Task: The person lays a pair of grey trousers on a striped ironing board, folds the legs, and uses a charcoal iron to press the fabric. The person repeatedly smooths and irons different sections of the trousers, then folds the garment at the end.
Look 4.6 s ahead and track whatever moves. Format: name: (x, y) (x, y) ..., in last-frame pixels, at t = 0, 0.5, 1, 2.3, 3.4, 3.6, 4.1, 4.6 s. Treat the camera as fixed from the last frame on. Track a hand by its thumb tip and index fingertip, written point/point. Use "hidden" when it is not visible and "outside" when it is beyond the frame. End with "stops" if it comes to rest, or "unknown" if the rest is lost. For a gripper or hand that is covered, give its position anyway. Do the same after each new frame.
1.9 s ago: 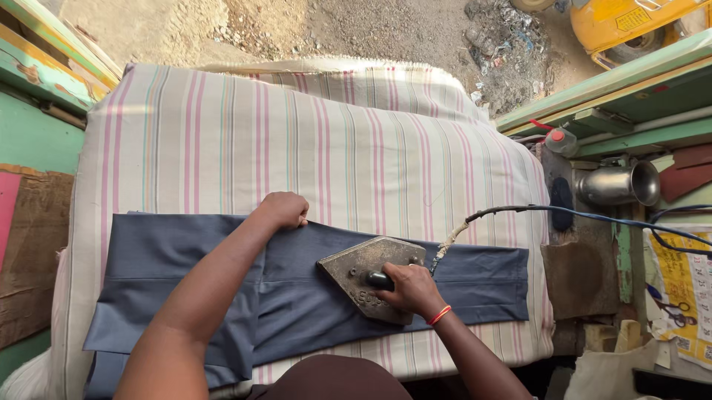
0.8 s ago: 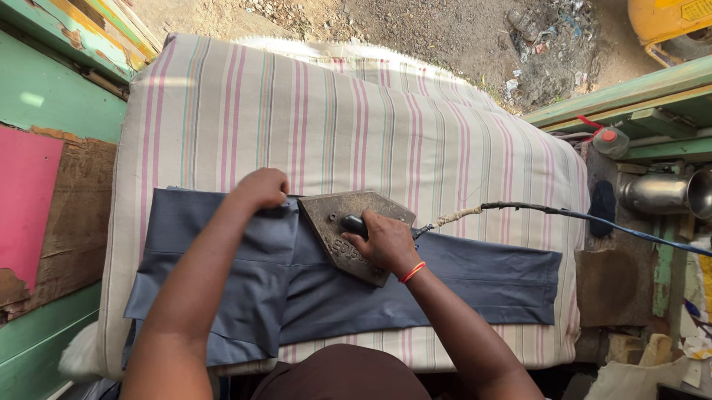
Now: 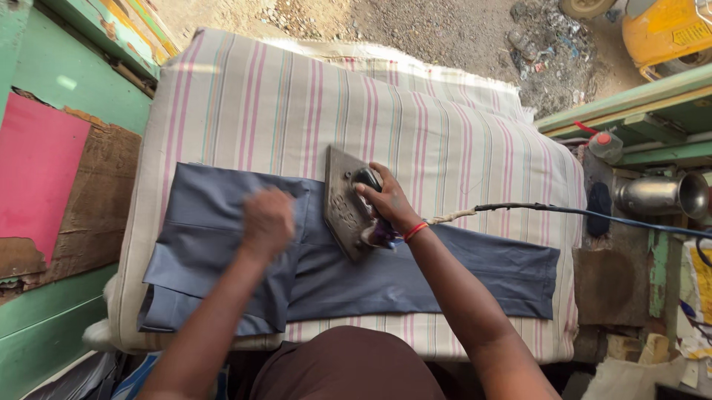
grey trousers: (328, 267) (328, 267) (328, 267) (328, 267) (337, 240) (334, 239) (343, 241) (325, 247)
left hand: (286, 208)/(283, 210) (318, 329)/(328, 317) (324, 336)/(324, 328) (447, 295)/(443, 272) (461, 305)/(461, 270) (456, 303)/(459, 269) (442, 309)/(445, 300) (446, 293)/(442, 259)
right hand: (357, 186)/(369, 162) (361, 187)/(385, 162) (379, 309)/(378, 302) (552, 276)/(550, 281) (538, 284)/(541, 288) (536, 284)/(536, 293) (545, 296)/(545, 291) (539, 268)/(540, 272)

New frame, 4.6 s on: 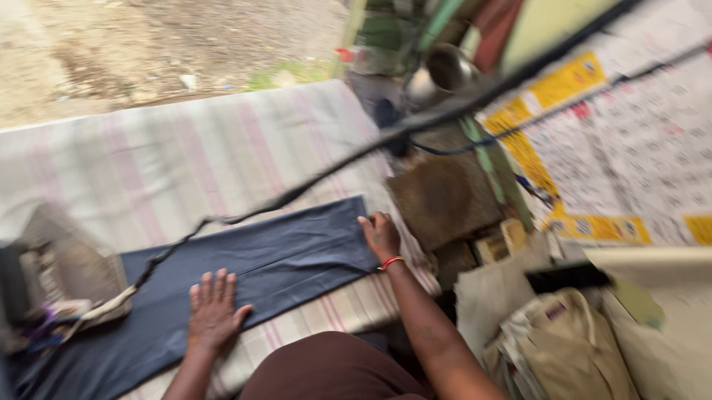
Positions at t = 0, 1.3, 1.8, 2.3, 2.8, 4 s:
heavy metal iron with black handle: (65, 278) (65, 278) (65, 278) (88, 287) (133, 279) (194, 277)
grey trousers: (128, 322) (166, 318) (173, 322) (181, 328) (160, 337) (138, 334)
left hand: (249, 305)/(230, 273) outside outside (62, 281)/(57, 281) (102, 288)/(113, 283) (177, 288)/(191, 280)
right hand: (361, 218)/(371, 220) (365, 192)/(373, 200) stops

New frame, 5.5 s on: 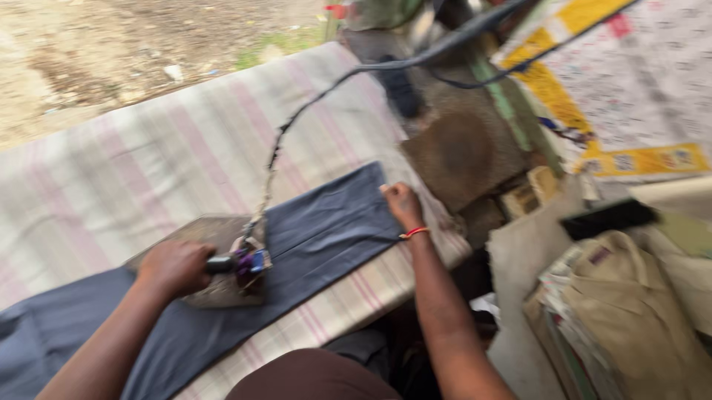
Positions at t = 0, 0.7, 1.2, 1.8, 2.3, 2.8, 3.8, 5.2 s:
heavy metal iron with black handle: (211, 262) (215, 266) (268, 243) (275, 238) (277, 241) (315, 216) (328, 202) (350, 197)
grey trousers: (167, 328) (155, 337) (157, 327) (160, 325) (147, 323) (148, 300) (150, 301) (165, 319)
left hand: (198, 272)/(206, 263) (202, 274)/(210, 267) (268, 248)/(274, 241) (284, 238)/(286, 232) (286, 235)/(289, 231) (334, 208)/(332, 205) (355, 197)/(349, 193) (390, 217)/(402, 198)
right hand: (382, 186)/(391, 195) (376, 175)/(385, 178) (377, 173)/(385, 178) (379, 200)/(383, 206) (380, 200)/(391, 208) (381, 199)/(387, 208) (406, 245)/(404, 233) (416, 224)/(416, 227)

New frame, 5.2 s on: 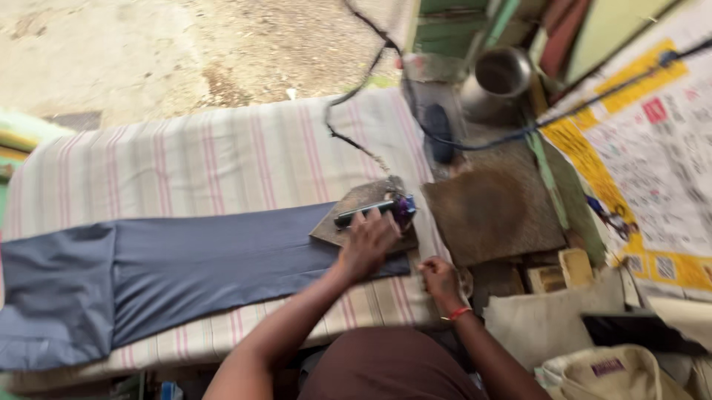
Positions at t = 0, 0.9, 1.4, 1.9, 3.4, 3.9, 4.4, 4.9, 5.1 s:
heavy metal iron with black handle: (365, 219) (358, 225) (357, 220) (356, 221) (383, 243) (300, 250) (201, 270) (188, 275) (189, 275)
left hand: (380, 244)/(395, 229) (393, 315)/(383, 292) (417, 309)/(405, 288) (413, 322)/(410, 287) (190, 332)/(177, 356) (236, 257)/(213, 242) (169, 327)/(147, 316) (171, 318)/(178, 324) (170, 321)/(177, 328)
right hand: (419, 264)/(419, 267) (338, 216)/(350, 200) (343, 208)/(354, 194) (342, 203)/(351, 185) (383, 241)/(382, 222) (301, 253)/(301, 233) (200, 277)/(204, 262) (182, 278)/(192, 263) (182, 279)/(192, 262)

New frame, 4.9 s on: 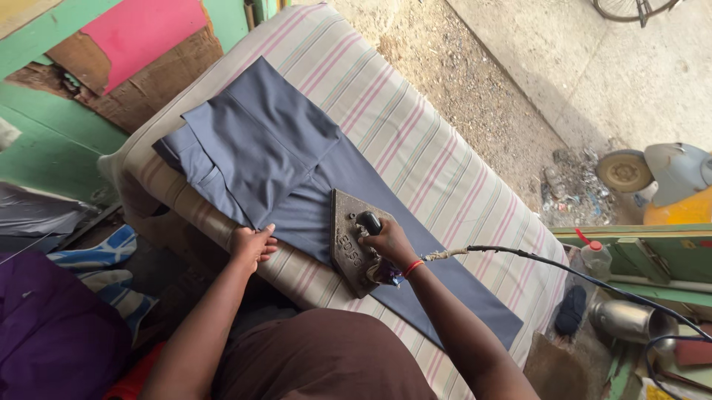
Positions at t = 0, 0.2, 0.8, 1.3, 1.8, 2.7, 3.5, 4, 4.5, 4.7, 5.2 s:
heavy metal iron with black handle: (362, 238) (361, 239) (337, 251) (322, 238) (318, 225) (351, 213) (343, 205) (338, 213) (317, 230) (313, 227) (313, 216)
grey trousers: (328, 198) (324, 197) (333, 197) (330, 191) (324, 176) (321, 182) (317, 205) (318, 200) (323, 189) (319, 183) (325, 175)
left hand: (272, 226)/(267, 234) (268, 228)/(264, 236) (266, 227)/(264, 237) (246, 228)/(241, 232) (249, 201)/(254, 191) (243, 181)/(235, 181) (272, 230)/(263, 226) (266, 231)/(266, 230) (227, 204)/(201, 172) (203, 177)/(178, 175) (146, 157)/(126, 146)
right hand: (361, 240)/(369, 230) (359, 239)/(369, 229) (345, 259)/(344, 245) (336, 247)/(332, 239) (331, 234)/(328, 226) (357, 211)/(361, 203) (350, 204)/(355, 195) (341, 210)/(349, 201) (319, 233)/(322, 224) (316, 231)/(317, 221) (310, 222)/(314, 214)

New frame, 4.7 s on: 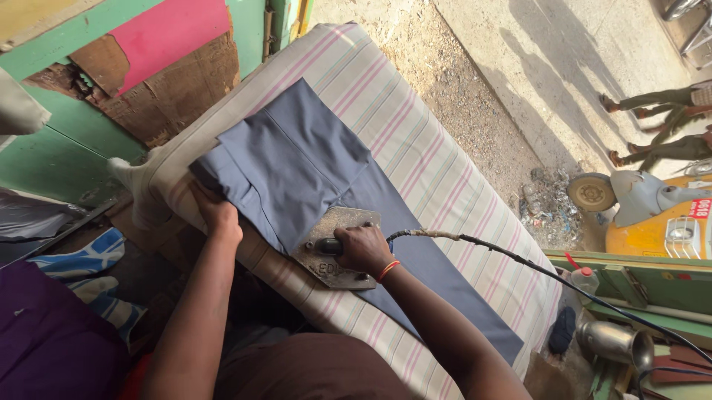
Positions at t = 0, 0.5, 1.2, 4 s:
heavy metal iron with black handle: (337, 248) (339, 238) (328, 233) (302, 258)
grey trousers: (350, 206) (358, 198) (360, 204) (365, 243)
left hand: (222, 184)/(193, 178) (169, 160)/(150, 146) (297, 157)/(290, 155) (395, 349)/(402, 320)
right hand: (342, 254)/(344, 244) (339, 245)/(343, 237) (338, 240)/(340, 231) outside

